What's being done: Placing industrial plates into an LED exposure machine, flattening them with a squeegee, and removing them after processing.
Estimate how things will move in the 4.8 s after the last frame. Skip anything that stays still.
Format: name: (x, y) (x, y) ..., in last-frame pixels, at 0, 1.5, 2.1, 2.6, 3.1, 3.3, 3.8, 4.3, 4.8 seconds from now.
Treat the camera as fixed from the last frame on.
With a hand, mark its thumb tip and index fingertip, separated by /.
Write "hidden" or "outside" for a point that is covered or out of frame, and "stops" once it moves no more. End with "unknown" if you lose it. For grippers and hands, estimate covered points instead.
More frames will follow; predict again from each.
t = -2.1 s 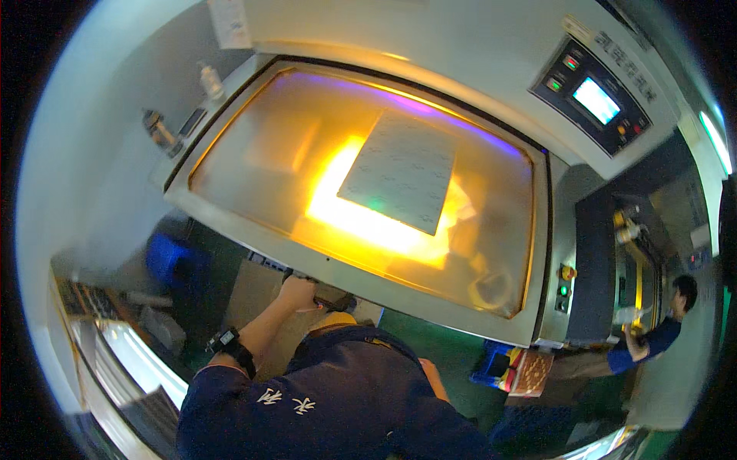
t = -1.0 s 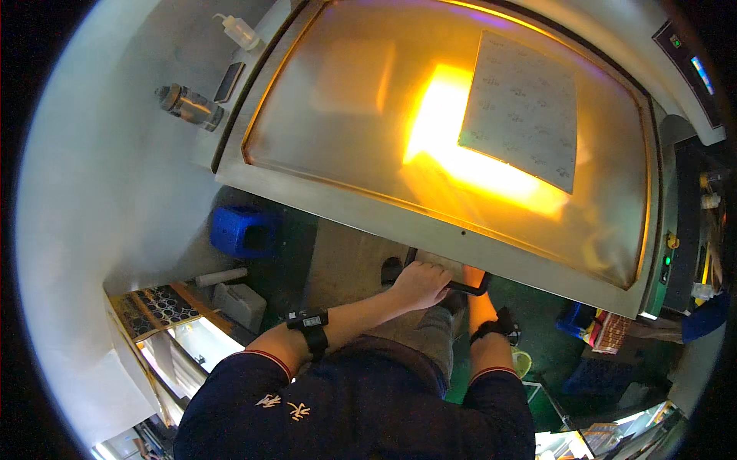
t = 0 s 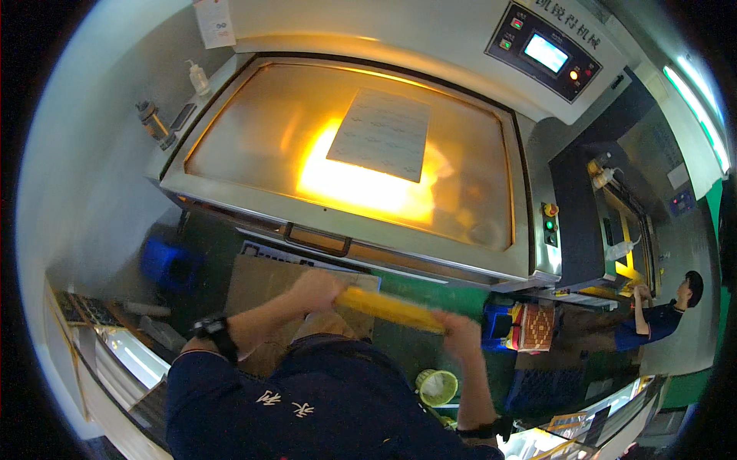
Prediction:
yellow squeegee with blue edge: (391, 310) (384, 107) (381, 209) (386, 208) (409, 135) (420, 105) (414, 109) (385, 188) (381, 238)
left hand: (332, 304)/(342, 287) (345, 111)/(357, 99) (317, 205)/(336, 194) (326, 214)/(344, 197) (367, 132)/(382, 124) (384, 100)/(399, 94) (377, 105)/(389, 98) (334, 184)/(357, 171) (326, 273)/(326, 244)
right hand: (446, 328)/(436, 315) (420, 125)/(412, 110) (468, 216)/(471, 201) (527, 240)/(550, 244) (448, 158)/(439, 143) (454, 124)/(446, 111) (448, 129)/(440, 119) (424, 213)/(417, 192) (420, 255)/(410, 240)

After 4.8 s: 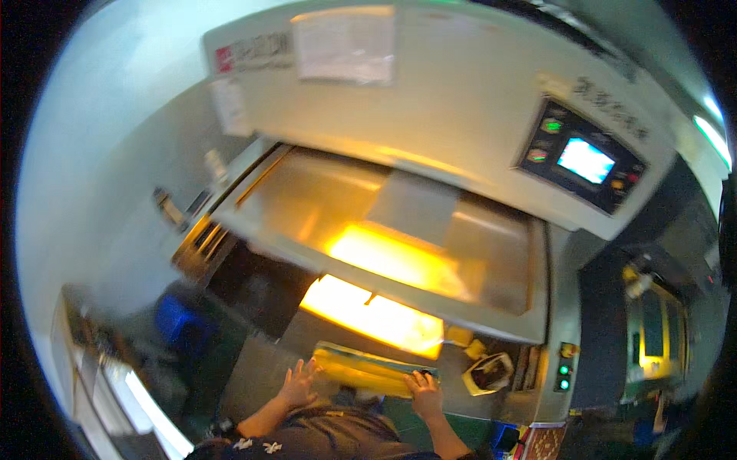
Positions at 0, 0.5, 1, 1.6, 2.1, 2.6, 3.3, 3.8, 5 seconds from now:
yellow squeegee with blue edge: (374, 370) (362, 348) (353, 347) hidden hidden hidden hidden hidden hidden
clear exposure frame lid with black handle: hidden hidden (368, 240) (343, 259) (295, 223) (299, 211) (329, 202) (296, 197) (296, 197)
left hand: (314, 393)/(318, 367) (238, 432)/(242, 433) (202, 381)/(206, 384) (220, 367)/(224, 368) (251, 322)/(255, 323) (279, 274)/(259, 261) (262, 266)/(253, 248) (260, 264)/(253, 250) (250, 271)/(251, 268)
right hand: (414, 390)/(405, 376) (390, 368)/(393, 350) (359, 321)/(361, 297) (340, 375)/(356, 368) (293, 290)/(295, 291) (285, 236)/(293, 214) (281, 236)/(288, 202) (315, 301)/(339, 305) (195, 403)/(210, 408)

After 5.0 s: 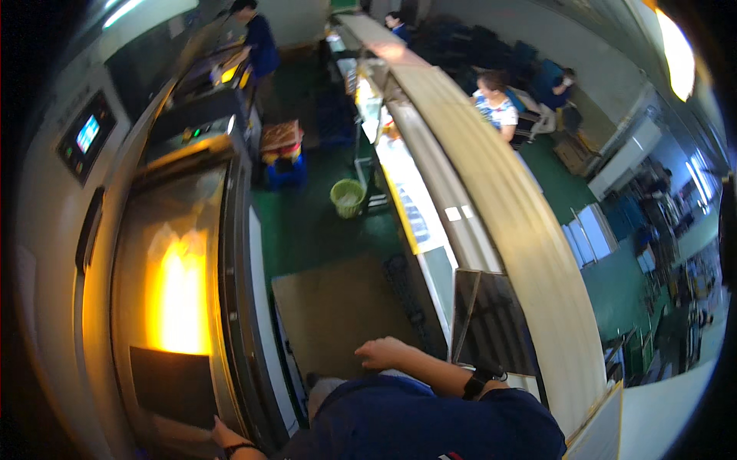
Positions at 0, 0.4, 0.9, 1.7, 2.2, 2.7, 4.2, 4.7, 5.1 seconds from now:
dark plate: (173, 385) (173, 385) (189, 385) (200, 331) (443, 287) (493, 337) hidden hidden hidden
gray patterned plate: hidden hidden hidden hidden hidden hidden hidden (433, 86) (397, 95)
left hand: (219, 414)/(223, 420) (229, 411)/(234, 420) (243, 397)/(220, 405) (252, 396)/(232, 393) (312, 339)/(304, 325) (319, 343)/(314, 335) (276, 355)/(277, 358) (295, 335)/(292, 335) (294, 326)/(290, 328)
right hand: (366, 366)/(360, 354) (340, 364)/(330, 353) (222, 338)/(224, 328) (282, 332)/(297, 339) (417, 358)/(412, 370) (452, 365)/(435, 371) (306, 233)/(309, 235) (432, 127)/(437, 108) (417, 137)/(413, 125)

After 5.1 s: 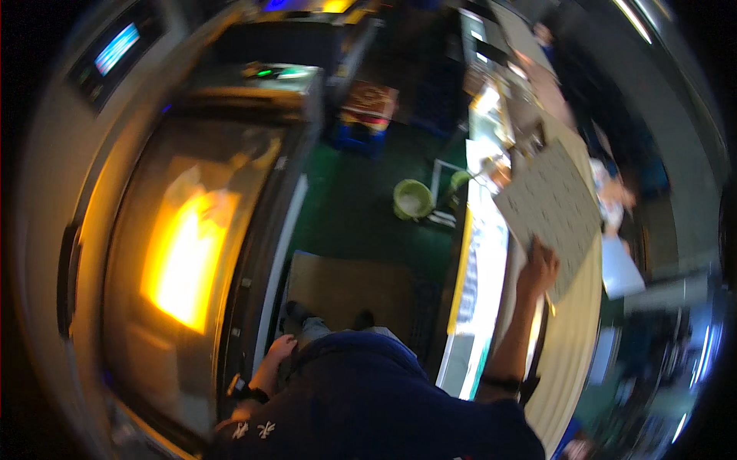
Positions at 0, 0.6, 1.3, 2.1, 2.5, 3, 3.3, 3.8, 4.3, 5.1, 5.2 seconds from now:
yellow squeegee with blue edge: hidden hidden (228, 262) (228, 262) (228, 262) (228, 262) (228, 262) (226, 283) (286, 284) (170, 241) (151, 235)
gray patterned plate: (550, 216) (217, 207) (188, 241) (167, 237) stops
clear exposure frame lid with black handle: (90, 253) (90, 253) (97, 232) (182, 261) (190, 277) (195, 269) stops
left hand: (298, 340)/(293, 335) (244, 324)/(244, 318) (72, 340)/(63, 312) (271, 356)/(273, 341) (264, 350)/(267, 333) (324, 345)/(329, 348) (325, 359)/(329, 363) (332, 380)/(337, 386) (302, 344)/(286, 342) (191, 284)/(182, 268) (164, 283)/(157, 265)
right hand: (530, 251)/(535, 235) (280, 218)/(265, 218) (220, 259)/(205, 251) (315, 212)/(320, 215) (321, 228)/(324, 226) (305, 236)/(307, 235) (287, 246)/(289, 244) (270, 247)/(270, 244) (351, 251)/(338, 250) (215, 206)/(199, 211) (187, 206)/(174, 213)

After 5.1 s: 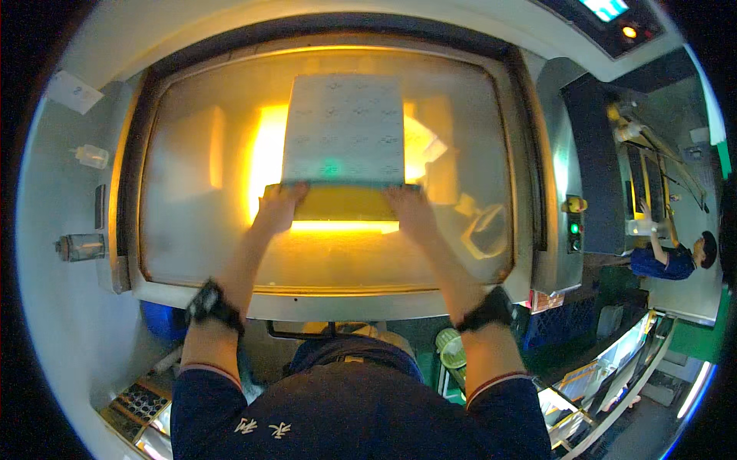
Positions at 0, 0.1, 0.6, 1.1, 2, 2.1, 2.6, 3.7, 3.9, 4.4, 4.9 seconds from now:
yellow squeegee with blue edge: (342, 202) (340, 152) (336, 82) (374, 203) (363, 269) (364, 279) (394, 296) (344, 215) (338, 123) (321, 209) (297, 274)
left hand: (301, 210)/(315, 187) (286, 164)/(304, 144) (292, 95)/(306, 76) (322, 228)/(338, 202) (308, 263)/(322, 243) (303, 282)/(319, 258) (322, 302)/(338, 277) (281, 211)/(301, 188) (311, 133)/(317, 113) (283, 215)/(296, 195) (273, 290)/(283, 267)
right hand: (407, 217)/(395, 194) (396, 169)/(380, 148) (390, 96)/(373, 78) (433, 231)/(419, 210) (420, 269)/(403, 248) (412, 286)/(396, 263) (545, 259)/(576, 247) (411, 408)/(422, 401) (415, 391)/(427, 386) (415, 348)/(418, 339) (430, 315)/(431, 307)

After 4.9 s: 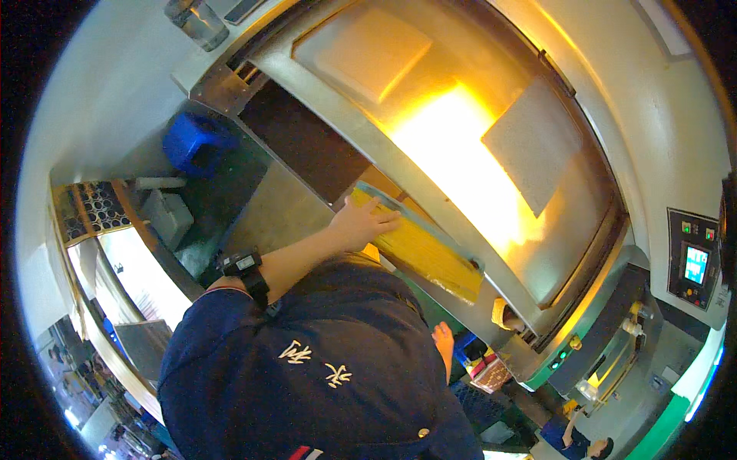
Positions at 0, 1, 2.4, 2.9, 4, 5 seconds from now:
yellow squeegee with blue edge: (418, 242) (399, 222) (419, 230) (419, 230) (419, 230) hidden
gray patterned plate: hidden (549, 99) (549, 99) (476, 174) (323, 449) hidden
clear exposure frame lid with black handle: hidden (494, 92) (534, 109) (572, 114) stops
left hand: (374, 230)/(400, 221) (384, 207)/(394, 198) (507, 249)/(520, 221) (390, 220)/(407, 188) (408, 184)/(423, 165) (265, 126)/(271, 96)
right hand: (436, 330)/(438, 324) (366, 361)/(367, 358) (431, 327)/(425, 326) (473, 236)/(489, 248) (289, 403)/(290, 394) (315, 271)/(317, 266)

